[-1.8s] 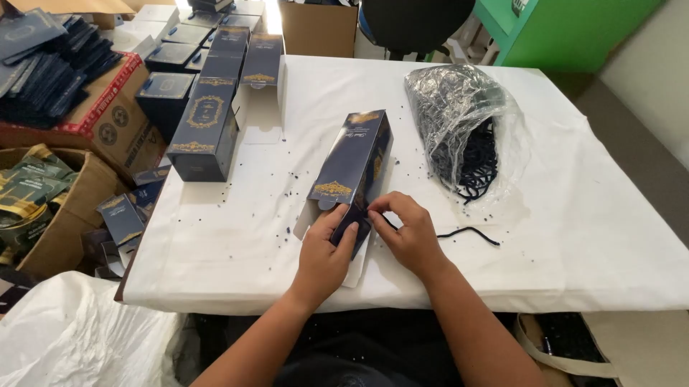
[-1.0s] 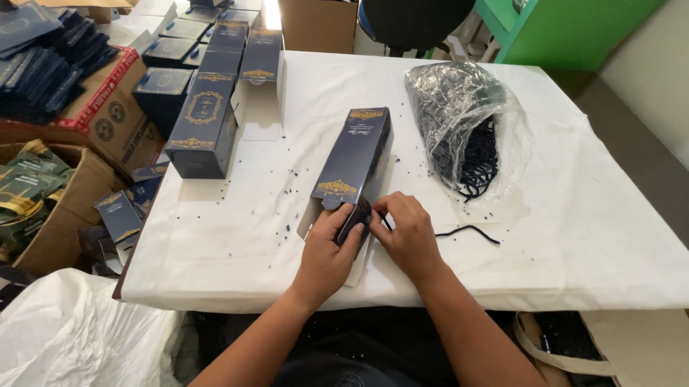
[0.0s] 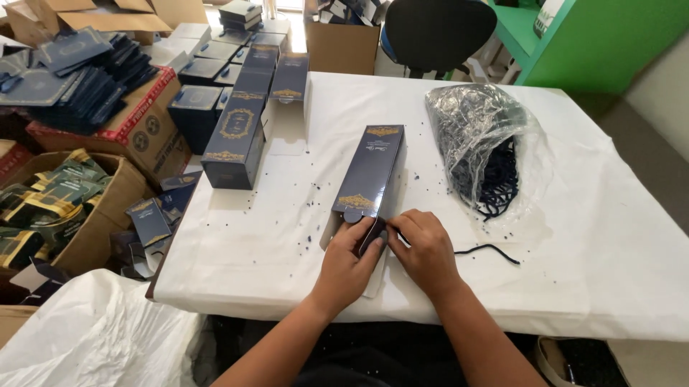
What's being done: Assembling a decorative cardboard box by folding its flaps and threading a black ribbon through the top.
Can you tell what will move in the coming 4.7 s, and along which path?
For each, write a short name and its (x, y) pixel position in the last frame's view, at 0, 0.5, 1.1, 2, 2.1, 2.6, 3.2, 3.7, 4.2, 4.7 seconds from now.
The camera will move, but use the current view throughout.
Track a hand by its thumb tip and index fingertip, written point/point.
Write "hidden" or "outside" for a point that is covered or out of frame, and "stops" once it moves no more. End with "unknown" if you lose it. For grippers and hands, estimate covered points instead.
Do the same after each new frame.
navy cardboard box with gold trim: (369, 184) (371, 183) (372, 183) (372, 185) (371, 185) (370, 184) (379, 184) (379, 178) (381, 175) (386, 182)
left hand: (381, 239)/(378, 217) (371, 234)/(365, 214) (373, 235)/(367, 215) (360, 243)/(376, 219) (375, 233)/(382, 219) (378, 232)/(386, 220) (388, 224)/(393, 215) (386, 229)/(383, 220) (379, 229)/(382, 223) (385, 227)/(386, 226)
right hand: (388, 224)/(389, 229) (396, 218)/(397, 217) (392, 219)/(390, 223) (387, 222)/(393, 228) (385, 222)/(390, 229) (390, 221)/(392, 226) (399, 216)/(396, 216) (398, 217)/(396, 219) (396, 223)/(394, 225) (394, 227)/(394, 228)

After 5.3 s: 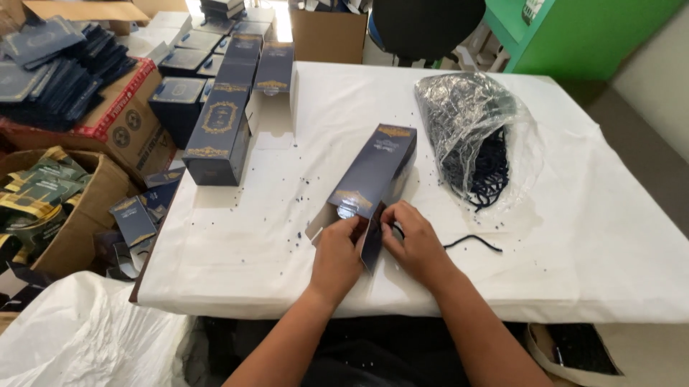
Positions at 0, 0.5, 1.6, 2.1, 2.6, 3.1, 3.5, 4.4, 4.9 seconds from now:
left hand: (372, 229)/(374, 238) (369, 230)/(364, 227) (366, 235)/(366, 235) (370, 232)/(371, 230) (372, 226)/(369, 229) (368, 224)/(367, 227) (370, 226)/(372, 224) (370, 224)/(366, 229) (369, 226)/(369, 232)

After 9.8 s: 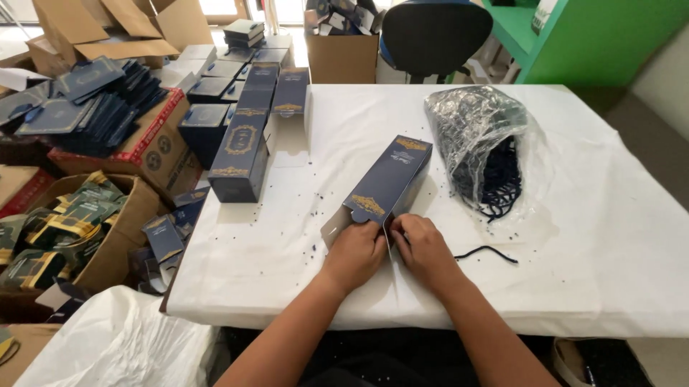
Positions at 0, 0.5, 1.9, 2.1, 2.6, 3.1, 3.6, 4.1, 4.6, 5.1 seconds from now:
left hand: (384, 235)/(376, 242) (381, 237)/(381, 240) (383, 233)/(377, 240) (388, 231)/(381, 237) (382, 231)/(384, 234) (387, 231)/(383, 239) (391, 231)/(382, 241) (388, 228)/(380, 241) (387, 228)/(388, 230) (385, 226)/(385, 228)

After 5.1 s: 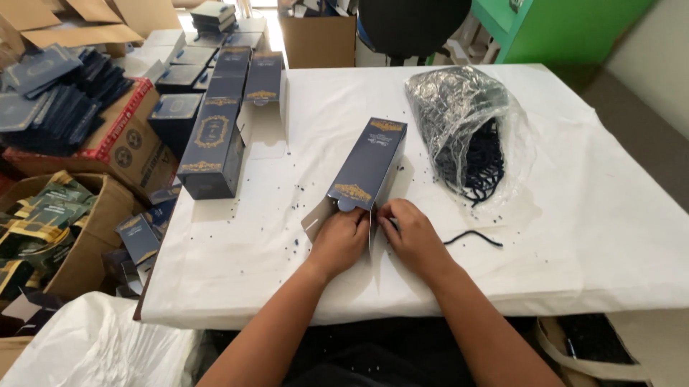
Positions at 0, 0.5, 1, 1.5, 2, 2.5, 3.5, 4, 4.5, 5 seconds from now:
black ribbon cord: (452, 240) (451, 240) (451, 239) (449, 244) (452, 241) (356, 232) stops
left hand: (368, 217)/(369, 218) (369, 221)/(374, 219) (369, 221)/(371, 221) (377, 221)/(370, 226) (366, 224)/(361, 235) (297, 260)/(299, 277) (345, 241)/(348, 211) (351, 246)/(338, 209) (355, 244)/(354, 217) (357, 245)/(358, 221)
right hand: (379, 217)/(382, 218) (382, 216)/(383, 219) (383, 215)/(384, 217) (353, 249)/(356, 202) (381, 233)/(361, 202) (384, 232)/(367, 197) (354, 241)/(358, 246) (363, 241)/(366, 245) (366, 244)/(362, 246) (365, 240)/(362, 225)

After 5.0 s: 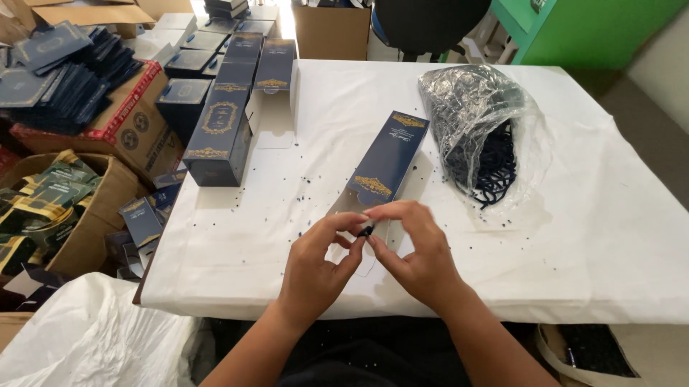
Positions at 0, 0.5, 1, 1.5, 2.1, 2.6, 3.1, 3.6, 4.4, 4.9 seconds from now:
black ribbon cord: (367, 230) (371, 234) (371, 232) (363, 228) (374, 236) (372, 236) (370, 235) (371, 240) (369, 244) (370, 246)
left hand: (364, 240)/(366, 216) (362, 232)/(363, 227) (357, 232)/(360, 236) (350, 227)/(356, 229) (359, 234)/(362, 238) (357, 233)/(362, 237) (355, 230)/(360, 236) (361, 236)/(360, 237) (361, 246)/(357, 250) (360, 243)/(362, 252)
right hand: (371, 235)/(370, 220) (370, 236)/(365, 230) (371, 234)/(380, 236) (376, 230)/(363, 228) (375, 239)/(379, 240) (374, 239)/(374, 237) (373, 237)/(373, 238) (378, 240)/(372, 241) (376, 242)/(370, 245) (376, 249)/(375, 251)

